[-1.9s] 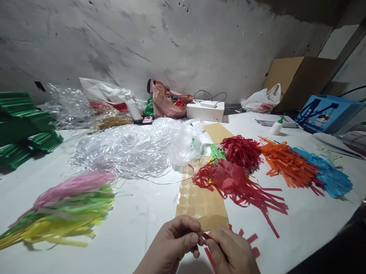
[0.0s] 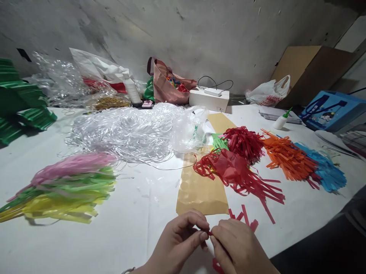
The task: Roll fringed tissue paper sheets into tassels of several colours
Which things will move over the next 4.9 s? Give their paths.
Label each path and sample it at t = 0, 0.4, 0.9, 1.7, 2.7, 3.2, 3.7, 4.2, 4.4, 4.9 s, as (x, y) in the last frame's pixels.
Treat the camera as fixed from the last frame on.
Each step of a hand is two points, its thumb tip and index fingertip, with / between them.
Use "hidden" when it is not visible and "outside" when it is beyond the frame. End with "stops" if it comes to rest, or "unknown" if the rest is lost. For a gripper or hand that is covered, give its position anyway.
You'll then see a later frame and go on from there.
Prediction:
red tissue paper tassel: (228, 234) (228, 236) (231, 235) (231, 243) (232, 242) (232, 243) (232, 244) (232, 241) (232, 241) (232, 244)
left hand: (208, 234)/(207, 234) (207, 236)/(207, 236) (207, 240)/(210, 241) (209, 243)/(210, 241) (208, 242)/(212, 241) (209, 240)/(212, 242) (209, 241)/(212, 240) (210, 231)/(209, 229) (210, 227)/(210, 226) (211, 233)/(206, 236)
right hand: (216, 235)/(215, 251) (215, 238)/(215, 252) (216, 239)/(217, 253) (219, 242)/(217, 252) (219, 242)/(216, 252) (218, 243)/(215, 251) (217, 241)/(216, 251) (215, 234)/(213, 245) (215, 232)/(214, 243) (215, 237)/(212, 246)

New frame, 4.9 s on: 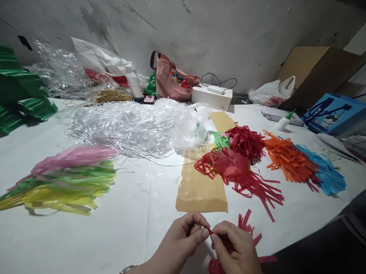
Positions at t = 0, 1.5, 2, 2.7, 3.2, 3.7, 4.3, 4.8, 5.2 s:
red tissue paper tassel: (230, 242) (175, 226) (82, 168) stops
red fringed tissue paper sheet: (233, 167) (233, 167) (233, 167) (229, 166) (225, 171) (214, 202) (209, 231) (211, 231) (210, 227)
left hand: (211, 230)/(206, 233) (147, 236)/(146, 239) unknown

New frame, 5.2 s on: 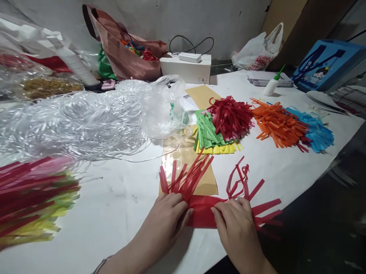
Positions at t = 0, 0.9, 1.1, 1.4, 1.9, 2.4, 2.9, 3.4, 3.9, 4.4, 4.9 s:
red fringed tissue paper sheet: (202, 212) (203, 208) (205, 208) (202, 219) (202, 219) (200, 218) (197, 218) (191, 221) (194, 219) (200, 220) (200, 218)
left hand: (189, 208)/(185, 220) (190, 194)/(184, 205) (194, 212)/(194, 210) (189, 227)/(192, 233) (178, 228)/(178, 241) (178, 222)/(175, 235) (183, 223)/(190, 216) (167, 214)/(173, 221) (176, 235)/(187, 225) (181, 228)/(187, 234) (181, 221)/(181, 233)
right hand: (218, 207)/(214, 214) (212, 220)/(206, 220) (214, 221)/(206, 223) (214, 232)/(208, 228) (219, 212)/(220, 220) (214, 201)/(219, 211) (210, 223)/(201, 224) (210, 223)/(201, 224) (211, 223)/(202, 225) (218, 217)/(213, 224) (219, 205)/(218, 213)

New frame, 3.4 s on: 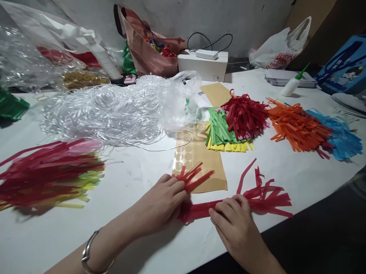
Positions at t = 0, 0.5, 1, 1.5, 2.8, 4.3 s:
red fringed tissue paper sheet: (200, 210) (203, 209) (208, 211) (208, 209) (211, 208) (219, 271)
left hand: (178, 200)/(183, 207) (187, 219)/(197, 212) (191, 215)/(196, 221) (191, 209)/(190, 219) (193, 207)/(192, 216) outside
right hand: (218, 215)/(209, 214) (218, 215)/(210, 215) (226, 210)/(221, 216) (227, 199)/(226, 206) (231, 203)/(229, 211) outside

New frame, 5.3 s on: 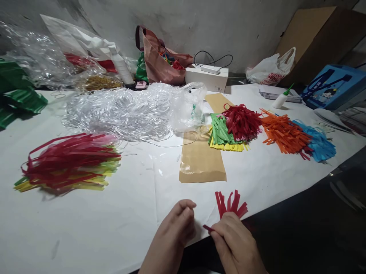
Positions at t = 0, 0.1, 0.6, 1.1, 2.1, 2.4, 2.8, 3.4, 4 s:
left hand: (193, 213)/(195, 216) (193, 212)/(193, 206) (189, 202)/(194, 217) (193, 209)/(195, 216) (200, 226)/(200, 229) (201, 228)/(202, 233) (204, 232)/(204, 239) (206, 238)/(206, 240) (208, 237)/(205, 242)
right hand: (219, 230)/(212, 239) (221, 226)/(214, 235) (216, 223)/(209, 235) (213, 223)/(206, 235) (210, 229)/(209, 248) (213, 233)/(214, 254) (215, 233)/(218, 255) (216, 233)/(212, 248) (219, 235)/(212, 251)

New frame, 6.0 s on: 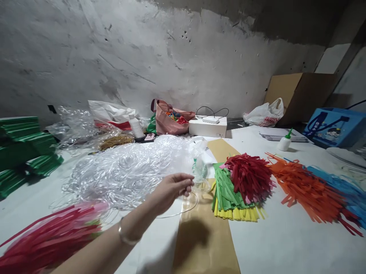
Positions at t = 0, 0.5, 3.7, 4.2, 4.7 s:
left hand: (195, 179)/(193, 180) outside unknown

